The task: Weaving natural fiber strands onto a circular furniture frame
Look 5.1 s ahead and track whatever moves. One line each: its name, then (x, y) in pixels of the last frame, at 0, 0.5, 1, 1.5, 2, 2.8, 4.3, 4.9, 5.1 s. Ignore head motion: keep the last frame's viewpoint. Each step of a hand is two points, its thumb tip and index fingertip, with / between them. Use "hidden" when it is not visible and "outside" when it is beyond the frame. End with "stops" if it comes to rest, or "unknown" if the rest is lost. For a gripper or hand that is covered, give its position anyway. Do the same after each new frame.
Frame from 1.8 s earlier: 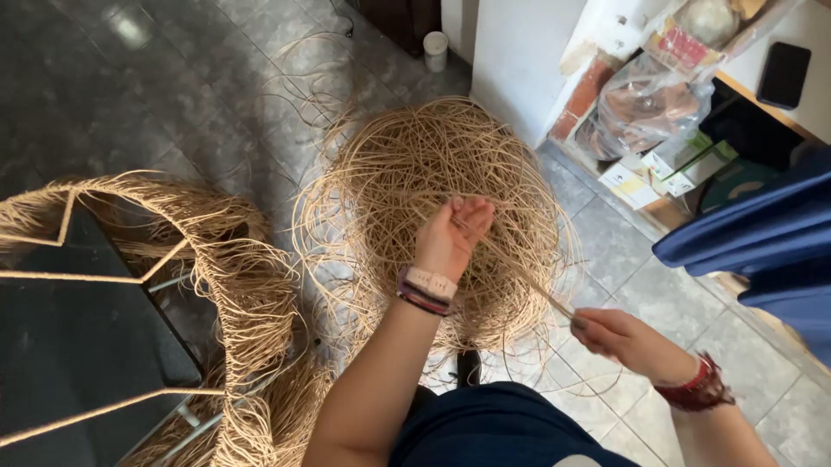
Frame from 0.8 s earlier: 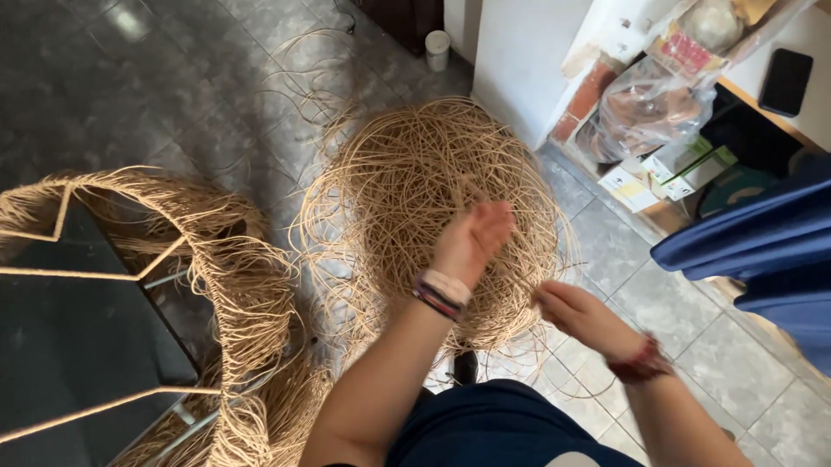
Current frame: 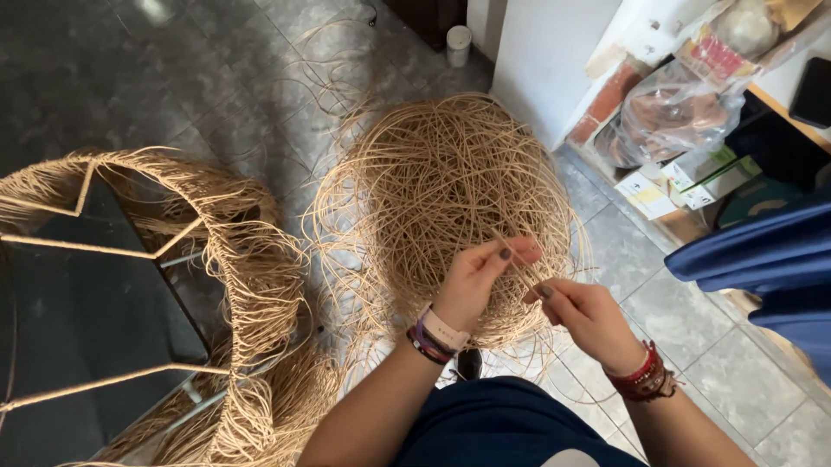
long tan fiber strand: (526, 270) (548, 278) (467, 273) (340, 341) (226, 436) outside outside (13, 463) (48, 421)
left hand: (512, 247)/(535, 242) (449, 242)/(410, 208) (353, 311)/(350, 329) (268, 453)/(277, 442) outside outside outside (85, 428)/(38, 430) (106, 410)/(116, 409)
right hand: (541, 287)/(536, 312) (585, 293)/(580, 305) (576, 263)/(576, 269) (406, 299)/(402, 288) (251, 394)/(263, 389) outside (69, 404)/(74, 413) (8, 445)/(28, 432) (20, 450)/outside

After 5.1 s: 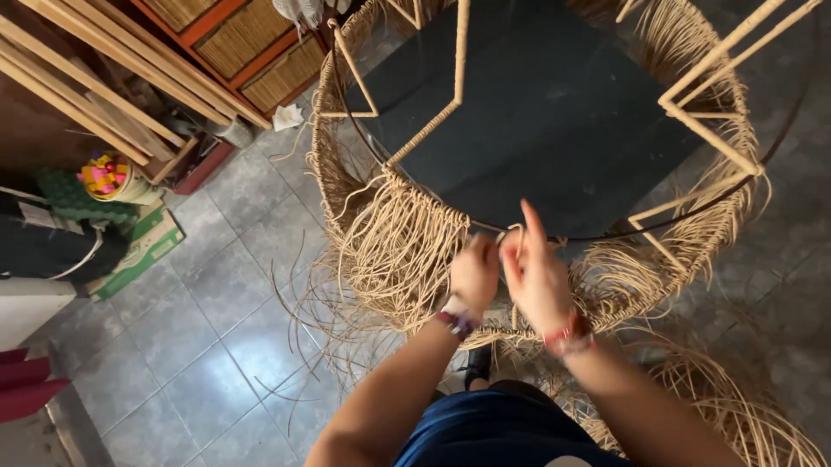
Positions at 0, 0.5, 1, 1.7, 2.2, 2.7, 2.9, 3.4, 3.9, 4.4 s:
long tan fiber strand: (509, 230) (526, 255) (515, 244) (488, 250) (480, 250) (480, 246) (479, 248) (480, 243) stops
left hand: (496, 246)/(494, 249) (522, 247)/(522, 246) (523, 301)/(520, 286) (494, 279)/(507, 303) (493, 342)/(500, 359) (481, 371)/(479, 374) (488, 335)/(493, 311) (469, 347)/(457, 339) (463, 358)/(451, 368) (474, 332)/(476, 311)
right hand: (507, 250)/(525, 204) (529, 276)/(530, 277) (529, 271)/(520, 270) (495, 263)/(492, 263) (486, 259)/(482, 261) (487, 260)/(481, 265) (486, 258)/(480, 263) (482, 259)/(481, 261) (474, 261)/(474, 263) (475, 261)/(472, 263)

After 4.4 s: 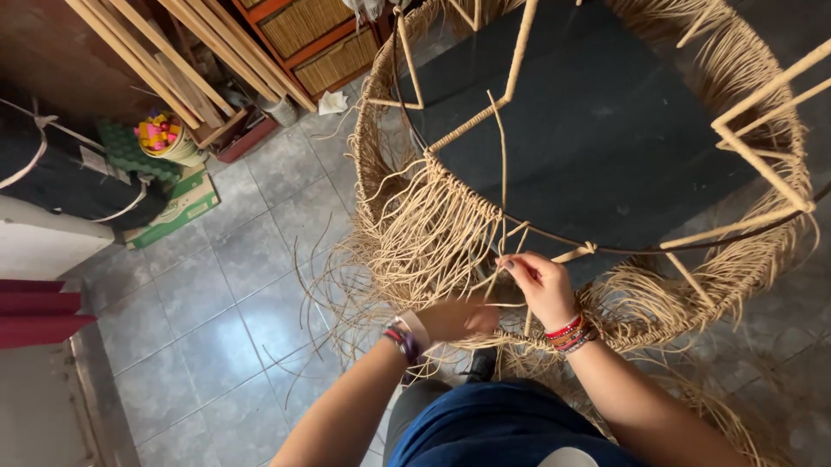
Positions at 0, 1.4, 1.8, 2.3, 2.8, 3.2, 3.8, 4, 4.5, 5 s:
long tan fiber strand: (504, 241) (532, 235) (529, 231) (521, 238) (507, 247) (500, 253) (505, 273) (521, 309) hidden hidden
left hand: (489, 329)/(494, 310) (535, 202)/(536, 200) (527, 170)/(532, 174) (517, 160)/(519, 172) (488, 273)/(500, 295) (476, 294)/(486, 294) (434, 312)/(430, 331) (506, 348)/(500, 366) outside outside
right hand: (503, 259)/(499, 261) (537, 266)/(526, 265) (531, 273)/(523, 274) (528, 294)/(520, 298) (495, 315)/(486, 314) (514, 231)/(513, 222) (530, 323)/(534, 298) (553, 434)/(563, 406) outside outside

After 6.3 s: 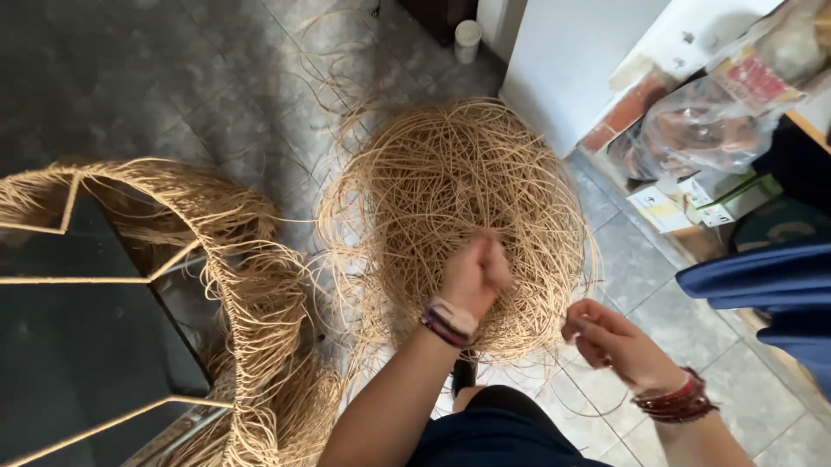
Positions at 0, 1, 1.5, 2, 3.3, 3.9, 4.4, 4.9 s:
long tan fiber strand: (532, 292) (570, 349) (531, 361) (527, 328) (555, 355) (527, 366) (524, 330) (493, 344)
left hand: (490, 239)/(503, 238) (574, 367)/(573, 379) (522, 302)/(527, 341) (455, 294)/(471, 309) (476, 293)/(493, 315) (468, 287)/(494, 319) (504, 335)/(521, 308) (478, 333)/(499, 336)
right hand: (571, 321)/(556, 319) (541, 287)/(520, 287) (578, 351)/(547, 344) (572, 341)/(552, 359) (604, 381)/(580, 395) (568, 374)/(541, 387) (536, 332)/(526, 358) (513, 352)/(502, 373)

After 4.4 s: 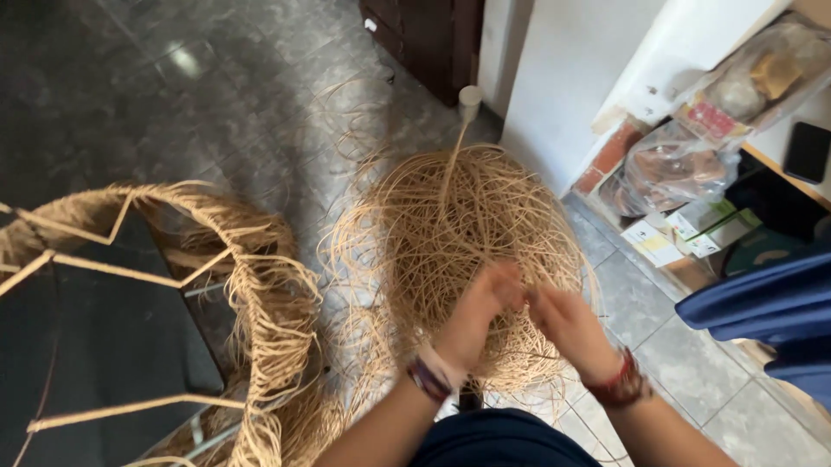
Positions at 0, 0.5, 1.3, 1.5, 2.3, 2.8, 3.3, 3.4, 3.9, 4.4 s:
long tan fiber strand: (523, 288) (499, 294) (508, 309) (513, 314) (489, 330) (366, 380) outside outside outside (376, 454)
left hand: (507, 285)/(520, 269) (486, 279)/(502, 275) (495, 293)/(518, 282) (507, 304)/(529, 293) (495, 342)/(478, 281) (344, 420)/(320, 367) outside outside outside outside
right hand: (534, 290)/(527, 319) (515, 308)/(507, 329) (514, 322)/(489, 341) (510, 326)/(519, 363) (497, 334)/(505, 336) (387, 376)/(383, 368) outside outside outside outside

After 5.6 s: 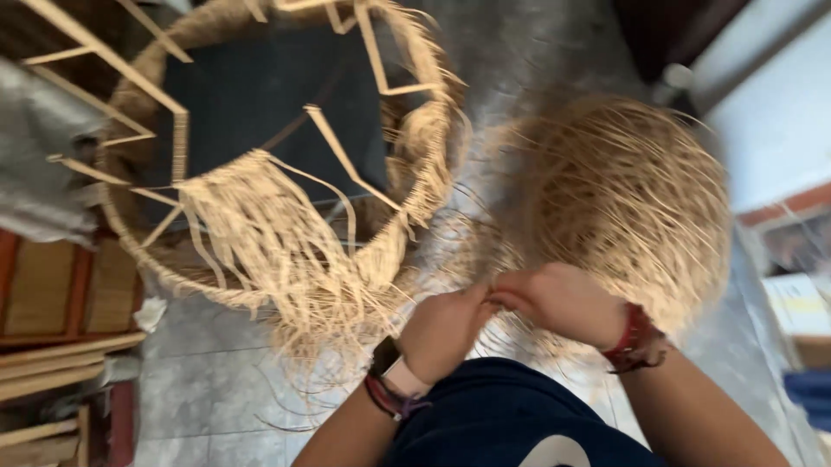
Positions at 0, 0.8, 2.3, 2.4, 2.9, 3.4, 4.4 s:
long tan fiber strand: (490, 292) (342, 247) (267, 154) (263, 145) (324, 152) (318, 135) (305, 156)
left hand: (484, 314)/(479, 290) (317, 263)/(323, 271) (333, 170)/(288, 161) (327, 168)/(282, 157) (350, 176)/(350, 174) (310, 131)/(299, 133) (342, 171)/(353, 178)
right hand: (503, 299)/(507, 298) (382, 230)/(383, 235) (274, 124)/(261, 133) (275, 120)/(264, 125) (332, 155)/(316, 155) (328, 137)/(317, 130) (314, 155)/(316, 157)

